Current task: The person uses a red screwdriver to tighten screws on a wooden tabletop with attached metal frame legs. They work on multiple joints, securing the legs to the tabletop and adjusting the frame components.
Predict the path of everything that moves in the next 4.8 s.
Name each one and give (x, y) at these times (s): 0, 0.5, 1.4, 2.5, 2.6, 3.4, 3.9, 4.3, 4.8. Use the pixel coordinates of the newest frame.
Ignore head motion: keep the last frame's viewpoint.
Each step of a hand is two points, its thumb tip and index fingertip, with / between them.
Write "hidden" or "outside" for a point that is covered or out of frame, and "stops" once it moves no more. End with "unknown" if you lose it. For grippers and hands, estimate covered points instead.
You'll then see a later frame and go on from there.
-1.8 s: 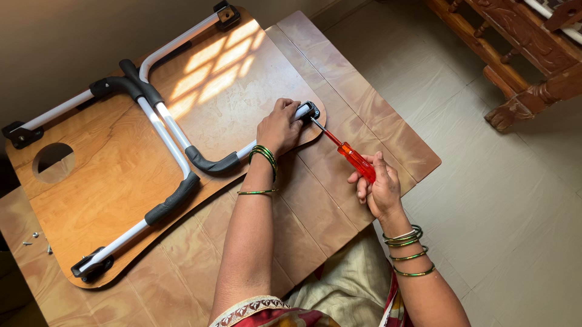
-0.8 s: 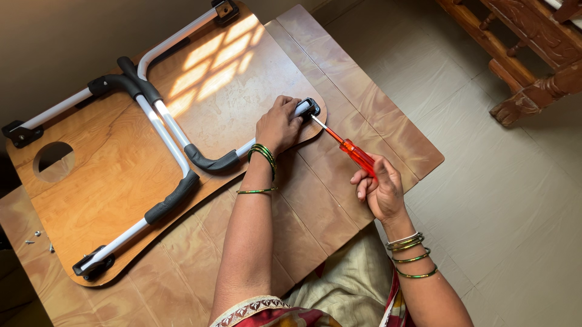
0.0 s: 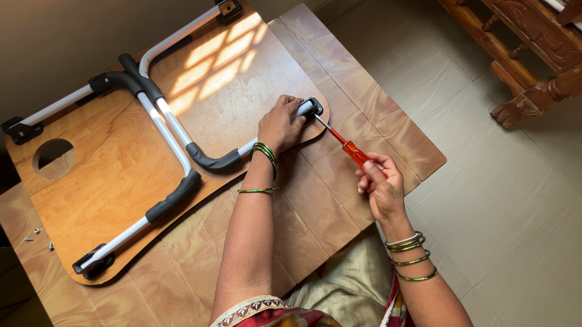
right hand: (369, 163)/(368, 156) (381, 157)/(370, 155) (380, 160)/(376, 154) (392, 157)/(368, 157) (387, 157)/(365, 157) (364, 170)/(370, 158) (360, 173)/(363, 157) (382, 161)/(362, 161) (388, 162)/(371, 161)

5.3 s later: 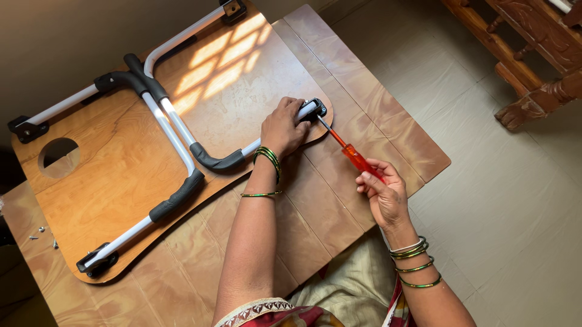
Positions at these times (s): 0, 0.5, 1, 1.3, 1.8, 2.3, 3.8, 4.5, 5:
left hand: (307, 124)/(303, 101) (300, 119)/(295, 102) (304, 144)/(289, 109) (297, 152)/(289, 118) (305, 145)/(292, 112) (305, 143)/(291, 112) (296, 125)/(291, 118) (305, 106)/(303, 106) (302, 106)/(305, 106)
right hand: (366, 173)/(367, 160) (359, 167)/(369, 157) (362, 164)/(368, 153) (366, 164)/(371, 153) (363, 164)/(364, 157) (356, 168)/(358, 159) (359, 182)/(366, 167) (366, 170)/(356, 169) (356, 178)/(359, 165)

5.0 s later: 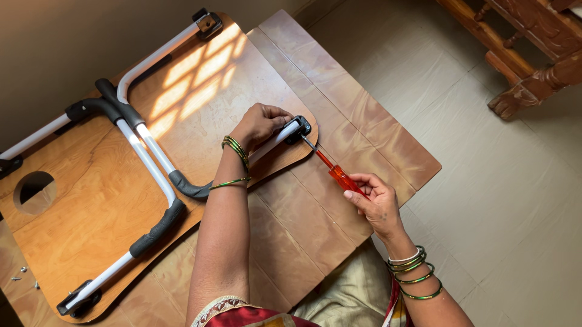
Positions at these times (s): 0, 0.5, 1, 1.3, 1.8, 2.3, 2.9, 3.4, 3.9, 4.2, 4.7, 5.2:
red-handled screwdriver: (337, 174) (338, 172) (345, 166) (348, 166) (350, 166) (348, 165) (350, 160) (350, 160) (349, 159) (346, 159) (347, 160) (343, 166)
left hand: (287, 120)/(291, 119) (291, 117)/(287, 123) (293, 120)/(287, 121) (290, 141)/(289, 122) (291, 141)/(289, 122) (294, 136)/(293, 122) (297, 134)/(291, 118) (294, 134)/(290, 117) stops
right hand: (347, 193)/(350, 178) (346, 195)/(350, 178) (358, 190)/(361, 175) (366, 188)/(370, 173) (387, 177)/(374, 176) (383, 176)/(371, 175) (386, 174)/(380, 166) (386, 174)/(377, 168) (383, 174)/(376, 167) (382, 174)/(375, 167) (381, 175)/(375, 166) (364, 183)/(372, 166)

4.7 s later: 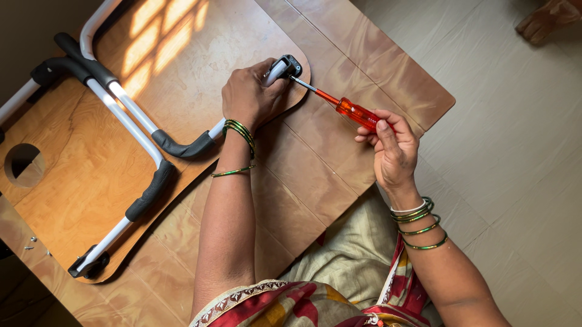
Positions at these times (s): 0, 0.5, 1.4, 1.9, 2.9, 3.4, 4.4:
red-handled screwdriver: (345, 107) (341, 114) (343, 112) (339, 119) (343, 117) (341, 120) (338, 123)
right hand: (383, 121)/(377, 112) (364, 132)/(374, 112) (396, 116)/(362, 118) (385, 119)/(367, 112) (386, 126)/(372, 121) (360, 137)/(367, 124) (352, 146)/(356, 128)

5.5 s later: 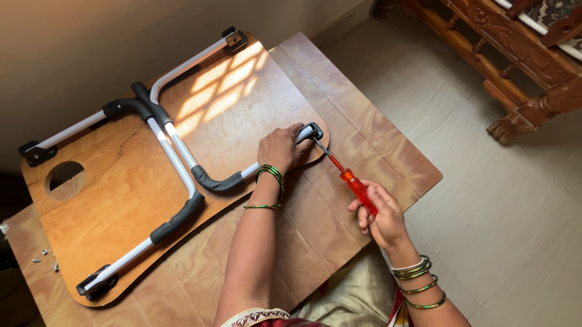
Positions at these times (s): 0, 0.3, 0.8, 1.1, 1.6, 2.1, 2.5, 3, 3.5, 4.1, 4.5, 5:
right hand: (373, 190)/(359, 185) (384, 184)/(370, 183) (373, 190)/(372, 182) (367, 192)/(364, 183) (361, 197)/(360, 186) (362, 194)/(356, 184) (371, 189)/(356, 182) (360, 195)/(357, 180) (361, 201)/(365, 176) (373, 187)/(362, 177) (369, 191)/(365, 177) (360, 198)/(355, 185)

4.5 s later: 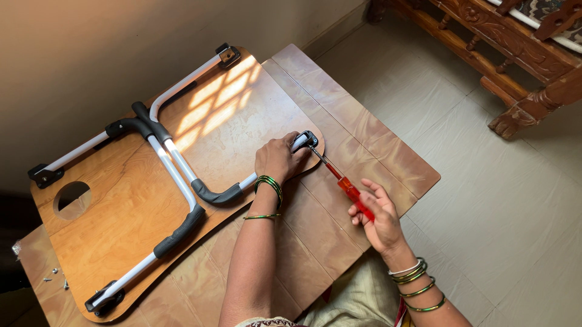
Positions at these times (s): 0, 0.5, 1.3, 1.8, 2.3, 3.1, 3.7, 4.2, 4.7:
red-handled screwdriver: (344, 183) (342, 185) (355, 189) (358, 187) stops
long silver bolt: hidden hidden hidden hidden hidden hidden (313, 153) (308, 169) (250, 241)
left hand: (308, 150)/(299, 136) (308, 151)/(298, 136) (307, 157)/(301, 133) (296, 136)/(303, 141) (296, 139)/(302, 137) (297, 138)/(302, 135) (298, 138)/(300, 138) (286, 133)/(286, 136) (218, 262)/(214, 260)
right hand: (366, 194)/(362, 180) (358, 201)/(352, 188) (359, 208)/(361, 195) (327, 162)/(329, 154) (306, 154)/(312, 152) (306, 147)/(311, 148) (317, 156)/(321, 157) (313, 170)/(317, 170) (254, 241)/(258, 240)

